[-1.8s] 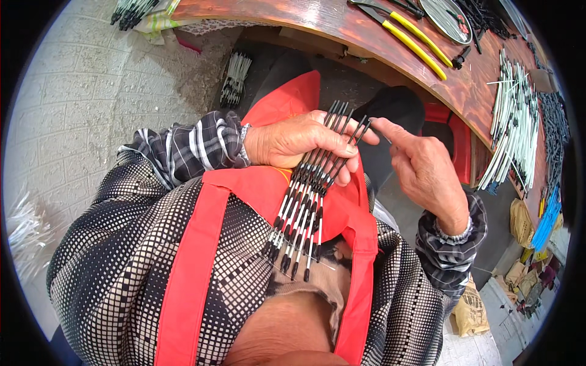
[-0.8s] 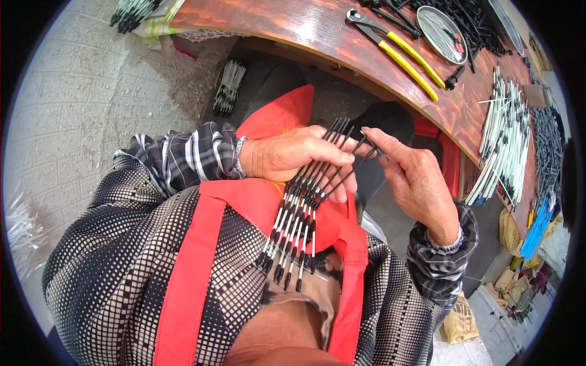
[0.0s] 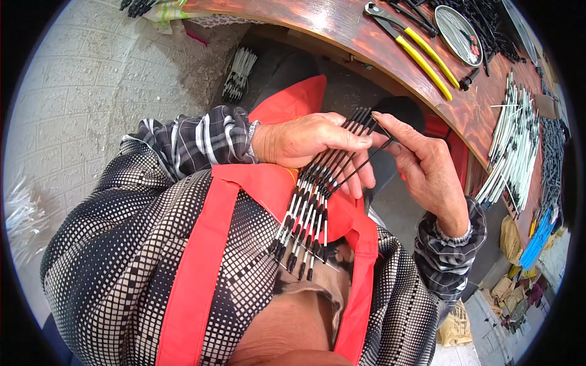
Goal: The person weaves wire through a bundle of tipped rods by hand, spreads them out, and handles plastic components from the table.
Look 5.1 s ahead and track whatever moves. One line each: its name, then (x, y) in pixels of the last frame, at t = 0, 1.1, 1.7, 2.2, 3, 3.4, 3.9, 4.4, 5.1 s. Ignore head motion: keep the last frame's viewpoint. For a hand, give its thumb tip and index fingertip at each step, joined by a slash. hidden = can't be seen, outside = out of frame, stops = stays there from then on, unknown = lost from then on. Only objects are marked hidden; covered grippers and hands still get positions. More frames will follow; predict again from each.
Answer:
thin metal wire: (385, 131) hidden hidden hidden (366, 112) (375, 115) (372, 117) (371, 118) (369, 113)
left hand: (368, 141)/(378, 152) (369, 128)/(379, 155) (367, 137)/(382, 161) (363, 123)/(379, 152) (366, 121)/(379, 157) (369, 132)/(375, 165) (361, 141)/(374, 166) (359, 146)/(375, 166) (357, 148)/(375, 165)
right hand: (402, 152)/(382, 114) (386, 129)/(385, 133) (386, 130)/(378, 118) (383, 132)/(371, 107) (387, 131)/(376, 107) (384, 131)/(372, 107) (384, 134)/(370, 106) (383, 136)/(369, 107) (384, 131)/(365, 101)

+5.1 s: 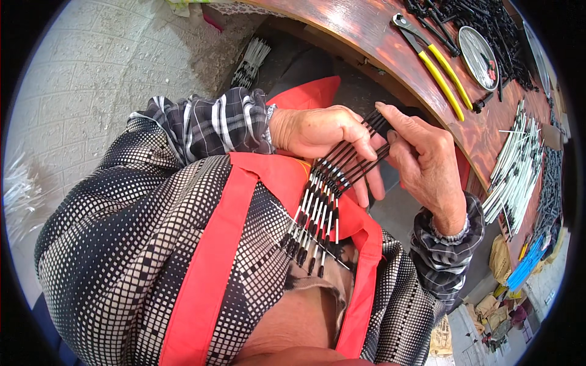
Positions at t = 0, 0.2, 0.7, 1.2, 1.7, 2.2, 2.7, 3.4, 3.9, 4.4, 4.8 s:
bundle of black-tipped white rods: (324, 181) (326, 180) (329, 182) (329, 182) (344, 172) (349, 163) (348, 163) (326, 174) (382, 136) (408, 94) (410, 76)
thin metal wire: (385, 122) (385, 121) (386, 120) (367, 108) (370, 94) (369, 87) (374, 91) hidden hidden hidden hidden
left hand: (371, 153)/(385, 171) (374, 151)/(379, 180) (374, 151)/(389, 176) (379, 136)/(377, 168) (382, 114)/(383, 134) (380, 105)/(383, 123) (385, 106)/(383, 124) (344, 141)/(325, 138) (369, 134)/(381, 125) (406, 86)/(408, 87) unknown
right hand: (398, 141)/(384, 110) (395, 139)/(383, 109) (415, 157)/(413, 132) (400, 141)/(396, 121) (350, 207)/(335, 160) (345, 203)/(333, 153) (320, 190)/(327, 153) (320, 183)/(319, 152) (364, 140)/(369, 125) (417, 70)/(409, 69) (416, 45)/(399, 47)

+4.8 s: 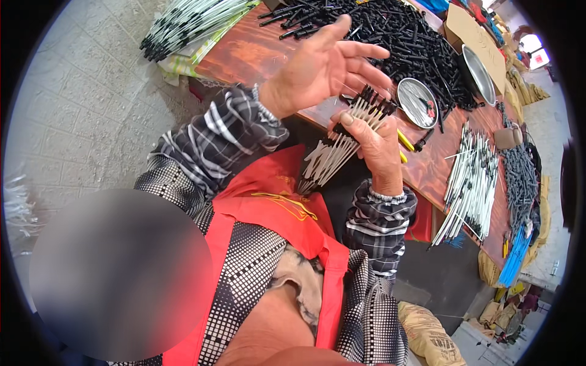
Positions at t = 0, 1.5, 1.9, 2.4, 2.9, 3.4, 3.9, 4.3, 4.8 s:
bundle of black-tipped white rods: (346, 139) (340, 129) (345, 122) (339, 123) (329, 131) (318, 135) (322, 134) (326, 134) (327, 128)
left hand: (345, 20)/(389, 65) (352, 92)/(355, 78) (353, 92)/(356, 80) (301, 61)/(307, 57) (288, 30)/(289, 30) (329, 64)/(327, 61) outside/(337, 0) (357, 17)/(360, 16) (352, 26)/(361, 18)
right hand: (348, 115)/(337, 118) (340, 103)/(335, 101) (346, 98)/(339, 98) (336, 104)/(330, 108) (340, 105)/(331, 112) (327, 111)/(320, 114) (328, 113)/(320, 118) (319, 125)/(320, 123) (316, 119)/(311, 121)

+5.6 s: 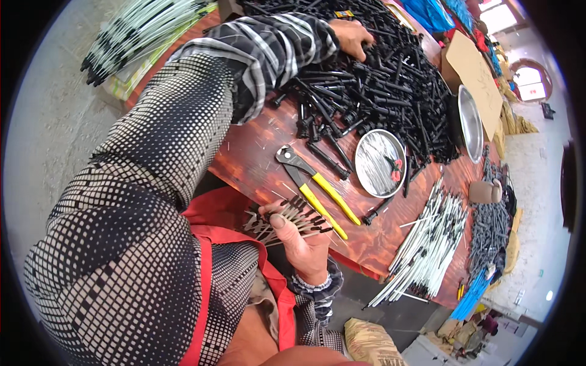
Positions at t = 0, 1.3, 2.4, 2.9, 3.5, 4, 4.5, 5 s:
bundle of black-tipped white rods: (286, 222) (270, 230) (275, 228) (271, 226) (267, 230) (263, 230) (259, 237) (251, 241)
left hand: (362, 59)/(369, 46) (294, 107)/(295, 84) (334, 60)/(346, 53) (328, 65)/(347, 64) (340, 54)/(351, 50) (239, 96)/(256, 83) (259, 95)/(275, 66) (255, 127)/(257, 121)
right hand: (271, 219)/(271, 207) (275, 215)/(272, 209) (270, 219)/(267, 213) (265, 217)/(262, 207) (263, 222)/(262, 214) (261, 217)/(260, 209) (255, 224)/(256, 215) (251, 229)/(251, 217)

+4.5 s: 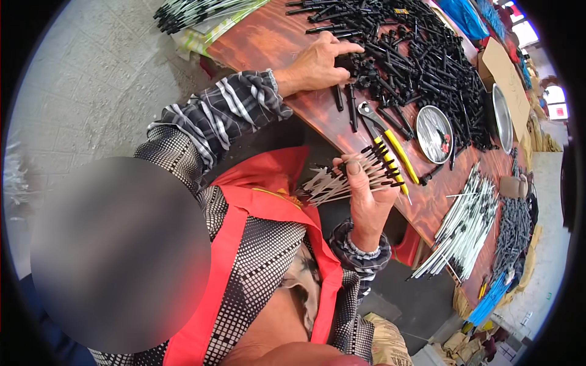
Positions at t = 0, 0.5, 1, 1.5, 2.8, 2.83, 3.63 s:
bundle of black-tipped white rods: (350, 178) (345, 178) (344, 179) (340, 185) (342, 179) (343, 178) (338, 156)
short black plastic hub: hidden hidden (349, 62) (323, 80) (350, 105) (352, 106) (364, 99)
left hand: (344, 71)/(360, 51) (341, 96)/(342, 91) (349, 74)/(354, 59) (316, 85)/(331, 76) (345, 93)/(359, 73) (347, 93)/(363, 74) (360, 79)/(379, 79)
right hand: (351, 163)/(349, 158) (350, 164)/(346, 158) (346, 163)/(343, 157) (348, 166)/(342, 161) (347, 160)/(344, 155) (347, 158)/(343, 153) (342, 135)/(336, 133)

